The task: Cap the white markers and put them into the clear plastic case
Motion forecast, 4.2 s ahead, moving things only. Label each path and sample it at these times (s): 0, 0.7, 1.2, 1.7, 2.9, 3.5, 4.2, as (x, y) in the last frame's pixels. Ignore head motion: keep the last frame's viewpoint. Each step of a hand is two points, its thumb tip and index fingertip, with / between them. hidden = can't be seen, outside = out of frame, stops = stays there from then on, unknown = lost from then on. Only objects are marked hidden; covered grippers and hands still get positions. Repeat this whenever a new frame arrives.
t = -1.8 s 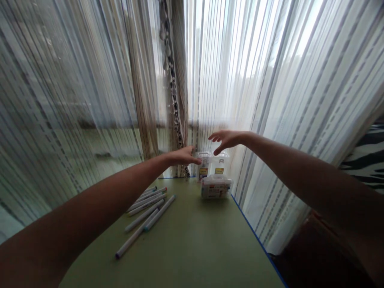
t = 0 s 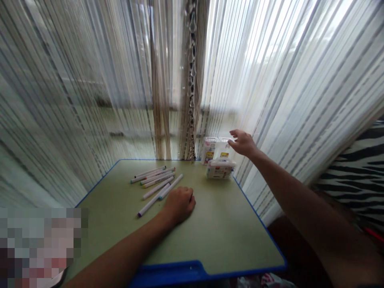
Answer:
clear plastic case with hinged lid: (224, 153) (226, 153) (235, 128) (184, 185) (180, 200) stops
left hand: (192, 198)/(190, 200) (191, 198)/(190, 201) (191, 199)/(191, 202) (167, 166)/(182, 177) (184, 202)/(187, 191) stops
right hand: (229, 142)/(227, 134) (227, 151)/(222, 138) (235, 125)/(232, 105) (189, 161)/(192, 150) (186, 180)/(186, 172) (185, 182)/(187, 183) (190, 187)/(183, 181)

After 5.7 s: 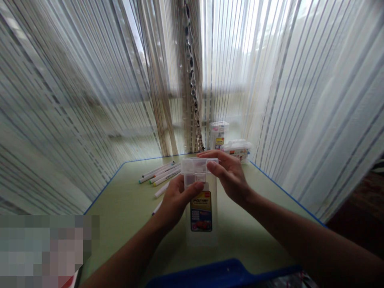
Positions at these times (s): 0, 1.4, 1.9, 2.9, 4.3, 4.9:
clear plastic case with hinged lid: (201, 202) (204, 211) (206, 204) (198, 173) (180, 160) (200, 175)
left hand: (203, 183)/(205, 178) (212, 211)/(207, 189) (215, 222)/(206, 190) (193, 183)/(176, 176) (188, 175)/(171, 155) (193, 187)/(185, 161)
right hand: (207, 162)/(200, 160) (229, 140)/(213, 155) (225, 140)/(208, 150) (219, 152)/(212, 158) (209, 155)/(206, 153) (226, 191)/(220, 182)

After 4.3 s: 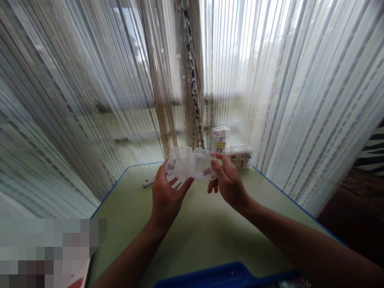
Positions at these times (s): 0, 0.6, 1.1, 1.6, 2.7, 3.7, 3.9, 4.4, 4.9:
clear plastic case with hinged lid: (185, 164) (203, 179) (215, 194) (219, 203) stops
left hand: (192, 178)/(176, 160) (198, 190)/(190, 165) (200, 198)/(209, 178) (206, 204)/(213, 185) (192, 208)/(216, 187) (192, 195)/(207, 177) (189, 188)/(196, 177) (181, 183)/(185, 179) (180, 186)/(184, 184)
right hand: (212, 160)/(209, 158) (229, 194)/(224, 186) (235, 223)/(230, 211) (241, 232)/(236, 219) (240, 235)/(236, 221) (245, 235)/(239, 224) (231, 210)/(230, 207) (224, 183)/(228, 190) (209, 162)/(211, 170)

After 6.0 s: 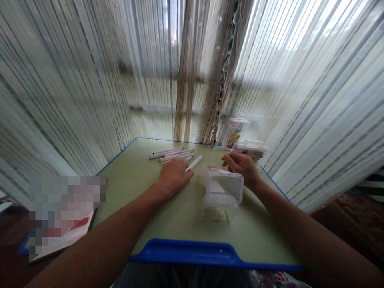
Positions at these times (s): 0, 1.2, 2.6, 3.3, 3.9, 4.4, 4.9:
white marker with teal ends: (192, 166) (197, 149) (214, 152) (212, 151) (212, 153) stops
left hand: (190, 170)/(187, 171) (192, 155)/(192, 156) (199, 153)/(200, 152) (191, 148)/(197, 148) (201, 153)/(199, 153) (206, 157)/(202, 155) (202, 155)/(202, 155)
right hand: (223, 156)/(223, 165) (224, 155)/(222, 163) (232, 149)/(228, 149) (234, 148)/(227, 149) (230, 154)/(226, 151) (226, 158)/(225, 154) (227, 155)/(225, 154)

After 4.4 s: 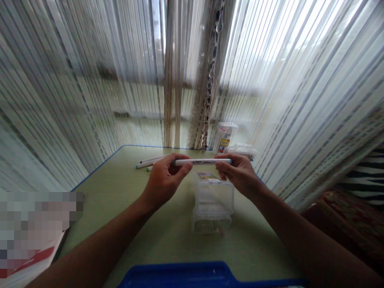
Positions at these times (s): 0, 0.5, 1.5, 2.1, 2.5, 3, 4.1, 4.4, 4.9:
left hand: (195, 165)/(191, 162) (191, 163)/(191, 163) (190, 161)/(191, 162) (186, 159)/(190, 161) (193, 163)/(191, 163) (193, 162)/(192, 163) (182, 158)/(189, 159) (191, 163)/(192, 162) (192, 162)/(190, 160)
right hand: (215, 165)/(215, 160) (217, 162)/(215, 161) (218, 161)/(214, 159) (219, 160)/(214, 158) (216, 164)/(213, 159) (216, 162)/(214, 160) (226, 161)/(214, 160) (219, 162)/(213, 159) (218, 161)/(214, 160)

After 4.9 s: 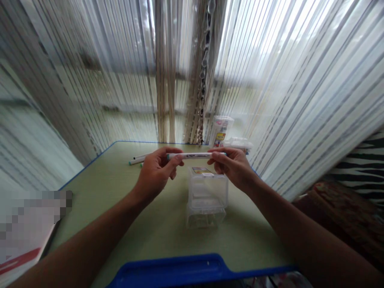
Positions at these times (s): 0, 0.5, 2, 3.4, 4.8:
left hand: (185, 157)/(183, 155) (175, 151)/(182, 151) (179, 151)/(183, 151) (189, 162)/(184, 159) (174, 151)/(182, 150)
right hand: (212, 155)/(208, 154) (220, 149)/(209, 149) (218, 148)/(210, 149) (210, 157)/(208, 155) (223, 147)/(212, 147)

